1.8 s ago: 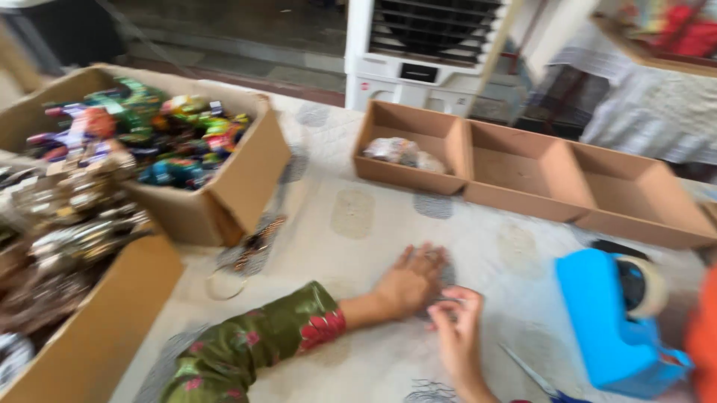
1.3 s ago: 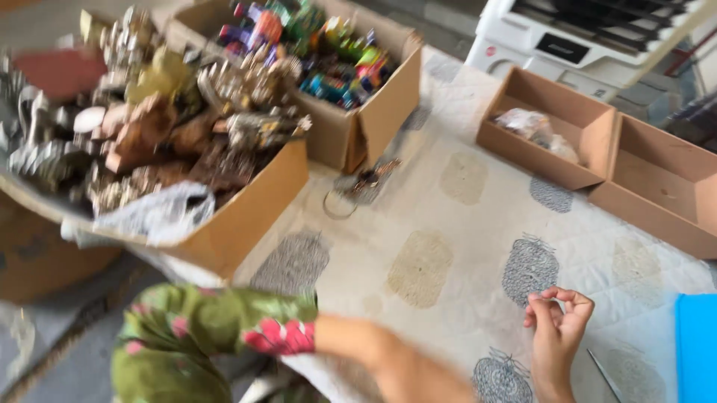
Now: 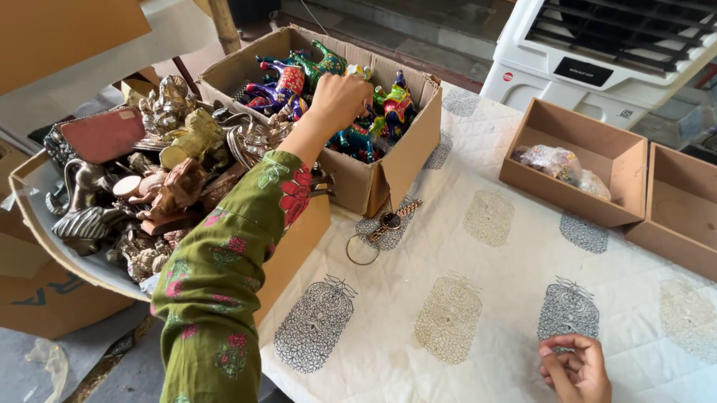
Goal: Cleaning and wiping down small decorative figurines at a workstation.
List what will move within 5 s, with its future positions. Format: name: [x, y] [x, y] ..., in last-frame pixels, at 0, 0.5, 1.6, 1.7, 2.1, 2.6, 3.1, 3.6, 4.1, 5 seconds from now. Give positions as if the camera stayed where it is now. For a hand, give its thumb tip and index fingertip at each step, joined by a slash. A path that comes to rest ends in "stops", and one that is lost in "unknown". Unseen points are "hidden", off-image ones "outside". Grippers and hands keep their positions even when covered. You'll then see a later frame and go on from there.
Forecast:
small blue and green painted camel figurine: hidden hidden [565, 378] [574, 381] [580, 387] [585, 391] [506, 328] [523, 324] [544, 341] [563, 348]
white wiping cloth: hidden hidden outside outside outside outside [588, 353] [606, 347] [612, 342] [608, 347]
left hand: [365, 113]/[364, 103] [379, 65]/[374, 55] [569, 345]/[595, 340] [580, 347]/[592, 340] outside/[585, 382] outside/[602, 390] [513, 344]/[521, 312] [533, 340]/[544, 301] [543, 332]/[543, 299] [555, 334]/[553, 316]
right hand: [544, 352]/[561, 343] [543, 348]/[556, 340] [577, 348]/[601, 331] [591, 351]/[615, 334] outside outside [535, 360]/[556, 339] [549, 348]/[561, 324] [563, 344]/[586, 335] [561, 348]/[580, 344]

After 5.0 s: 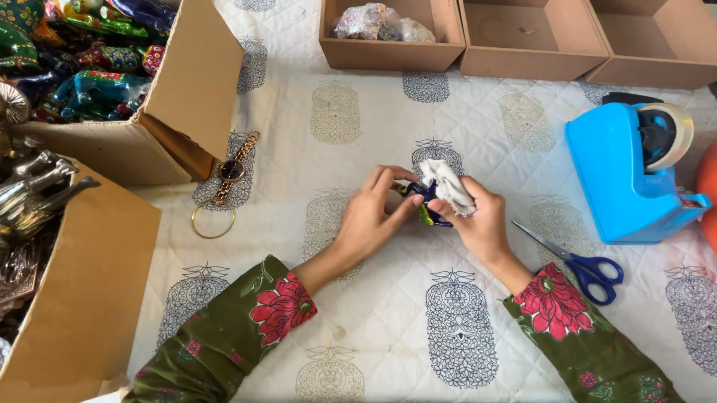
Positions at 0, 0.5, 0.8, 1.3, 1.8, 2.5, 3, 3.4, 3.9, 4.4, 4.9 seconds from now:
small blue and green painted camel figurine: [427, 204] [398, 199] [409, 185] [420, 204] [423, 201] [420, 197] [397, 214] [415, 195] [411, 208] [426, 197] [420, 206]
white wiping cloth: [447, 186] [414, 206] [431, 205] [445, 195] [444, 190] [444, 200] [416, 207] [436, 210] [432, 203] [447, 197] [462, 181]
left hand: [415, 195]/[410, 180] [400, 184]/[399, 177] [400, 182]/[401, 173] [405, 196]/[396, 172] [415, 206]/[409, 174] [408, 191]/[406, 171] [399, 184]/[385, 174] [404, 186]/[405, 180] [410, 195]/[404, 185] [416, 195]/[409, 176] [403, 191]/[394, 177]
right hand: [429, 204]/[444, 190] [418, 212]/[423, 171] [435, 216]/[427, 178] [430, 204]/[438, 187] [446, 186]/[435, 171] [439, 196]/[437, 176] [410, 223]/[410, 187] [428, 210]/[422, 185] [423, 209]/[431, 177] [439, 203]/[431, 180] [459, 180]/[459, 164]

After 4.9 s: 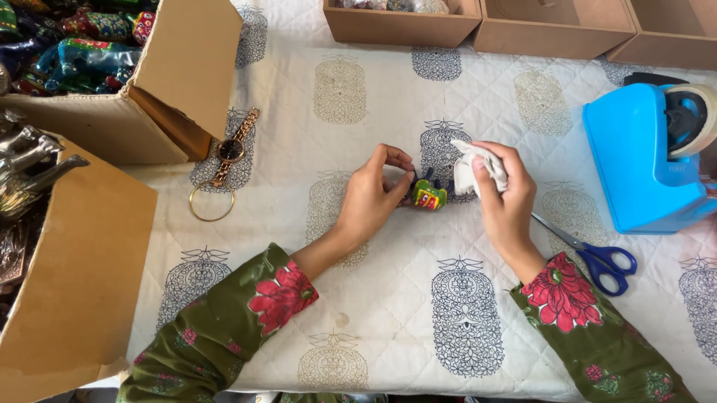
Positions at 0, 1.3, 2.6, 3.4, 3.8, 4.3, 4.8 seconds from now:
small blue and green painted camel figurine: [428, 194] [422, 176] [438, 181] [434, 174] [434, 184] [422, 173] [440, 181]
white wiping cloth: [476, 168] [443, 192] [464, 176] [465, 179] [474, 174] [443, 182] [471, 179]
left hand: [410, 177]/[402, 162] [405, 166]/[404, 157] [419, 178]/[421, 151] [411, 175]/[420, 152] [414, 176]/[407, 145] [424, 180]/[413, 150] [423, 182]/[418, 158]
right hand: [470, 166]/[470, 150] [425, 204]/[425, 166] [453, 183]/[450, 155] [447, 186]/[449, 160] [457, 178]/[461, 161] [432, 196]/[428, 160] [454, 177]/[458, 160]

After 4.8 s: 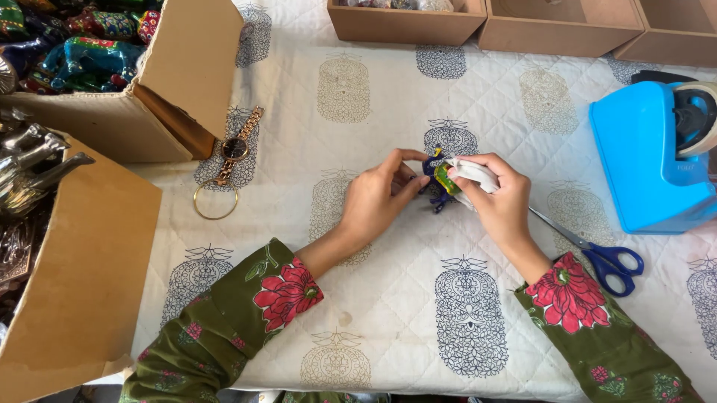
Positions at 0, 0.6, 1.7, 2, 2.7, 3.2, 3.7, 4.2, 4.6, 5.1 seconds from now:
small blue and green painted camel figurine: [441, 179] [433, 171] [439, 176] [444, 171] [417, 181] [438, 184] [412, 182] [446, 176] [443, 174] [435, 174]
white wiping cloth: [473, 177] [462, 180] [462, 176] [474, 171] [439, 190] [474, 176] [433, 181] [473, 177] [475, 173] [459, 179]
left hand: [424, 180]/[420, 156] [414, 167]/[413, 150] [417, 172]/[419, 150] [425, 180]/[422, 159] [412, 170]/[418, 162] [417, 180]/[426, 161] [409, 172]/[415, 156] [420, 177]/[428, 151] [422, 179]/[428, 155] [414, 175]/[417, 142]
right hand: [456, 174]/[460, 157] [443, 185]/[446, 158] [443, 183]/[449, 152] [457, 173]/[462, 148] [424, 205]/[430, 166] [456, 171]/[458, 161] [426, 205]/[425, 157] [453, 176]/[455, 158] [457, 173]/[463, 161] [435, 188]/[444, 160]

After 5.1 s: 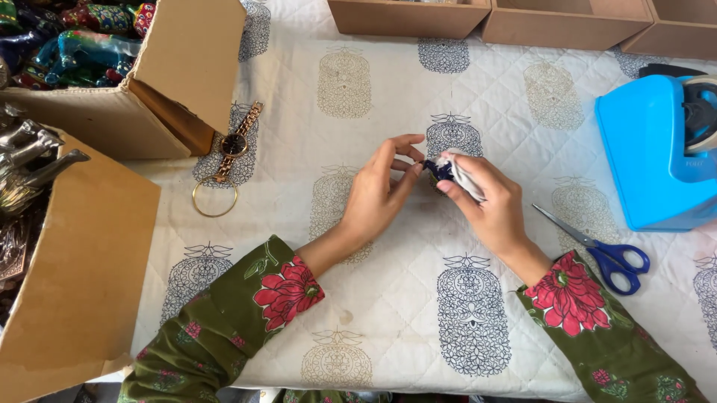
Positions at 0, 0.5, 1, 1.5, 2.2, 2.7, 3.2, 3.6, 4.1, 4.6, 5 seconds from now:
small blue and green painted camel figurine: [439, 171] [444, 189] [423, 179] [430, 166] [422, 177] [441, 185] [446, 185] [428, 180] [436, 169] [440, 172] [421, 168]
white wiping cloth: [464, 177] [483, 177] [448, 189] [463, 178] [447, 180] [471, 176] [470, 173] [452, 180] [470, 173] [483, 169] [447, 184]
left hand: [418, 172]/[421, 138] [432, 180]/[429, 160] [425, 171]/[401, 146] [420, 165]/[413, 141] [424, 178]/[422, 159] [428, 184]/[429, 161] [433, 185]/[431, 164] [420, 171]/[417, 155] [419, 166]/[418, 153] [420, 168]/[416, 156] [410, 158]/[409, 155]
right hand: [439, 185]/[448, 157] [460, 170]/[466, 165] [434, 195]/[453, 161] [439, 188]/[446, 158] [443, 185]/[439, 162] [460, 170]/[459, 157] [456, 170]/[455, 165] [442, 182]/[437, 159] [465, 163]/[458, 147] [463, 165]/[467, 159] [438, 199]/[439, 149]

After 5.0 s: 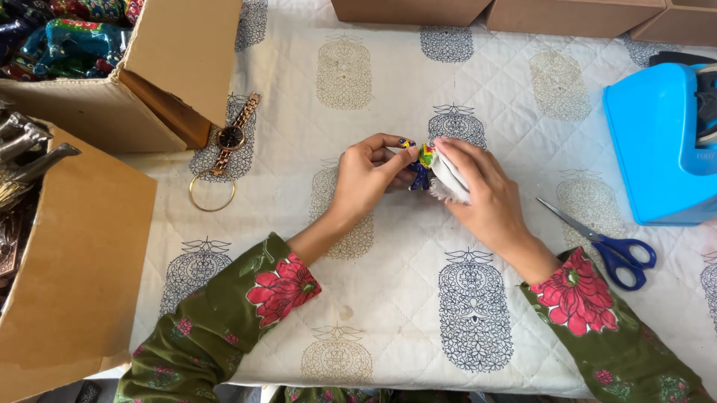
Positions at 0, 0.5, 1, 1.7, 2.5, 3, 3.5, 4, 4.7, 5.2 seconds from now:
small blue and green painted camel figurine: [422, 161] [442, 158] [445, 170] [435, 164] [451, 184] [428, 138] [434, 150] [440, 163] [431, 165] [446, 175]
white wiping cloth: [449, 178] [479, 171] [495, 164] [456, 173] [479, 175] [465, 175] [450, 170] [468, 182] [470, 171] [483, 188]
left hand: [411, 151]/[411, 148] [427, 159]/[428, 141] [425, 163]/[420, 148] [426, 162]/[429, 152] [431, 177]/[431, 162] [406, 144]/[408, 142] [428, 169]/[421, 168] [442, 185]/[430, 148] [430, 180]/[430, 148] [439, 192]/[441, 158]
right hand: [440, 193]/[441, 141] [477, 179]/[463, 153] [467, 162]/[484, 156] [464, 188]/[449, 142] [452, 176]/[463, 163] [498, 152]/[482, 176] [447, 184]/[461, 140] [464, 183]/[461, 154] [477, 157]/[464, 140] [482, 155]/[473, 162]

